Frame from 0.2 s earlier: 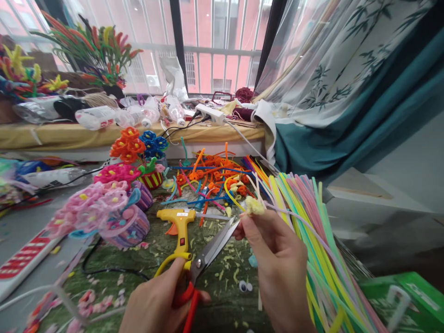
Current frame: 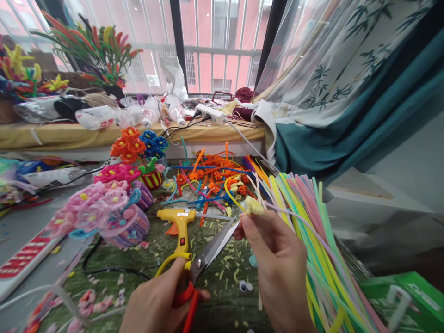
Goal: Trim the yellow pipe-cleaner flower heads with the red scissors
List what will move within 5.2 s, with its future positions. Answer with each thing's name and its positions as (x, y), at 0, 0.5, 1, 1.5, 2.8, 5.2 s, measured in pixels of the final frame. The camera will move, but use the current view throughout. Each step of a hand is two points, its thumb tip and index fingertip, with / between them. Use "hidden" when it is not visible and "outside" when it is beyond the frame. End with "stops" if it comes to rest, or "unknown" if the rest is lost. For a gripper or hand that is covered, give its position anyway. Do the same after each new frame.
red and yellow handled scissors: (198, 264) (198, 264) (198, 264) (197, 264) (193, 257) hidden
yellow pipe-cleaner flower: (253, 207) (253, 207) (253, 208) (252, 208) (258, 207) (264, 208)
left hand: (188, 286)/(187, 288) (190, 286)/(187, 288) (195, 285)/(188, 289) (193, 286)/(181, 296) (187, 295)/(190, 284) unknown
right hand: (241, 219)/(241, 220) (242, 220)/(242, 221) (242, 220)/(241, 222) (240, 222)/(239, 222) (248, 217)/(246, 223) (249, 219)/(250, 217)

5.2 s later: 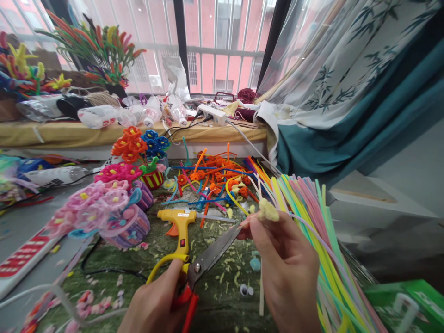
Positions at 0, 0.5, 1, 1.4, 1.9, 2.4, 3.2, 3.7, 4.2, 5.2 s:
red and yellow handled scissors: hidden hidden (191, 260) (190, 259) (179, 261) (187, 263) (188, 261) (189, 260) (188, 267) (193, 268)
yellow pipe-cleaner flower: (268, 211) (267, 211) (269, 209) (264, 209) (261, 209) (262, 208) (260, 210) (262, 213) (262, 213) (257, 216)
right hand: (251, 222)/(253, 220) (250, 222)/(253, 218) (252, 218)/(253, 221) (248, 216)/(247, 224) (246, 218)/(244, 221) (248, 216)/(244, 217) (247, 215)/(245, 225) (246, 218)/(244, 223) (247, 218)/(245, 222) (241, 222)/(240, 226)

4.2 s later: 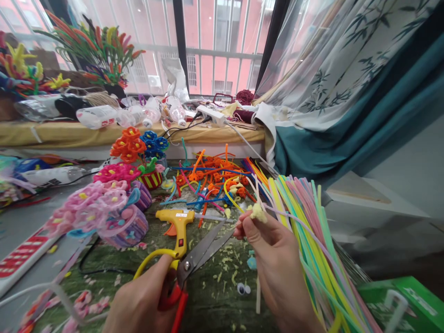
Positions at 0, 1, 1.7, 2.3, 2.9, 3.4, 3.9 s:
left hand: (173, 280)/(176, 280) (177, 278)/(182, 279) (175, 278)/(179, 284) (178, 277)/(182, 280) (177, 280)/(181, 288) (180, 280)/(181, 294) (176, 287)/(180, 296)
right hand: (243, 217)/(241, 222) (238, 222)/(237, 225) (233, 222)/(234, 227) (235, 223)/(235, 226) stops

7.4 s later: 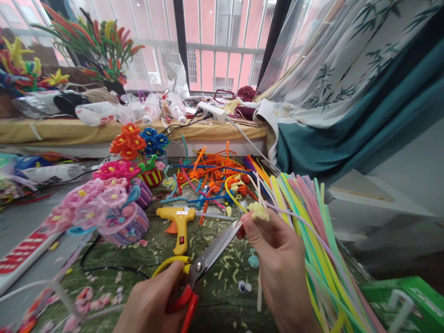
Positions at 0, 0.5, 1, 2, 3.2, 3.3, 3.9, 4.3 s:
red and yellow handled scissors: hidden hidden hidden (186, 258) (170, 249) (170, 250) (172, 251) (174, 254)
yellow pipe-cleaner flower: (259, 212) (258, 211) (257, 211) (235, 216) (214, 231) (213, 231) (213, 231) (225, 225)
right hand: (243, 217)/(245, 223) (243, 219)/(245, 220) (243, 219)/(245, 225) (223, 223)/(221, 231) (203, 254)/(207, 253) (201, 255)/(205, 253) (218, 232)/(220, 212) (224, 232)/(225, 226)

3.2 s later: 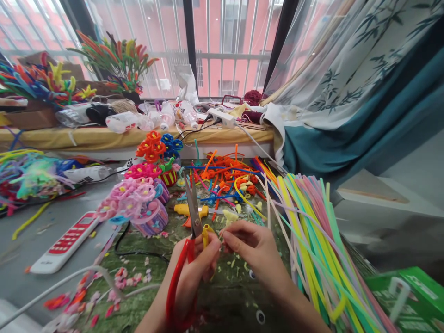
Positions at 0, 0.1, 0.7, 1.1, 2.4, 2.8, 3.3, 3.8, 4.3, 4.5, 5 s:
red and yellow handled scissors: (194, 233) (194, 234) (194, 236) (197, 238) (220, 248) (221, 248) (221, 250) (220, 250) (191, 236) (191, 241) (182, 239)
yellow pipe-cleaner flower: (229, 220) (228, 220) (228, 221) (238, 216) (265, 208) (265, 208) (265, 208) (265, 208) (242, 218) (233, 225) (227, 230)
left hand: (225, 236)/(214, 260) (225, 236)/(215, 258) (219, 240)/(213, 257) (215, 242)/(213, 255) (220, 260)/(203, 273) (221, 261)/(206, 275) (221, 262)/(203, 277) (221, 262)/(201, 278) (214, 238)/(208, 258) (216, 239)/(211, 255) (207, 238)/(200, 264)
right hand: (221, 237)/(223, 237) (219, 238)/(222, 238) (233, 221)/(233, 205) (237, 222)/(238, 217) (261, 214)/(267, 212) (261, 214)/(268, 213) (261, 214)/(266, 214) (262, 213)/(266, 214) (240, 224)/(243, 223) (234, 230)/(236, 229) (225, 237)/(225, 219)

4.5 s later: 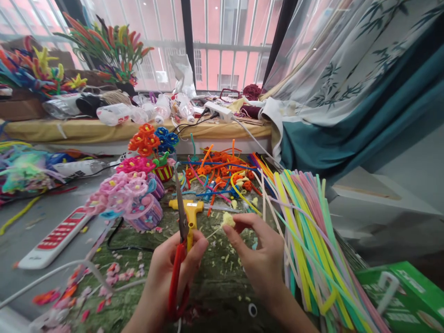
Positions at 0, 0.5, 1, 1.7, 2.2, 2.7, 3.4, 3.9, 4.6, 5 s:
red and yellow handled scissors: (183, 237) (174, 235) (188, 236) (199, 236) (212, 239) (212, 242) stops
yellow pipe-cleaner flower: (227, 221) (220, 226) (235, 214) (247, 206) (256, 204) stops
left hand: (208, 235)/(203, 251) (200, 234)/(193, 260) (215, 246)/(201, 248) (206, 256)/(204, 247) (214, 236)/(203, 248) (212, 257)/(199, 265) (210, 256)/(197, 270) (208, 264)/(200, 271) (212, 260)/(202, 264) (212, 256)/(199, 269)
right hand: (227, 226)/(230, 225) (218, 233)/(219, 214) (231, 220)/(234, 212) (247, 215)/(247, 208) (257, 216)/(259, 209) (259, 217)/(262, 209) (259, 215)/(262, 208) (259, 215)/(263, 207) (259, 215)/(261, 208) (258, 213)/(259, 208)

